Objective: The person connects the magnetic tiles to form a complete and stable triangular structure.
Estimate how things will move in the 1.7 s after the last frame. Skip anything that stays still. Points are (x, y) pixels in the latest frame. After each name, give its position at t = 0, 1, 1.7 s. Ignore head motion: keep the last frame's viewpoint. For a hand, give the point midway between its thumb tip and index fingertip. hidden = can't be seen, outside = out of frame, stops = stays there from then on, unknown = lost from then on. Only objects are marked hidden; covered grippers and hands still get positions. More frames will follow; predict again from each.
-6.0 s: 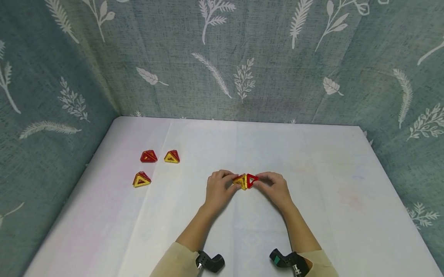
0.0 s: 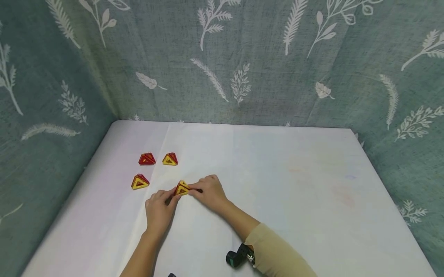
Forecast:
red and yellow magnetic tile pyramid: (182, 188) (168, 188) (164, 182)
left hand: (173, 191) (155, 189) (152, 185)
right hand: (183, 188) (169, 190) (164, 185)

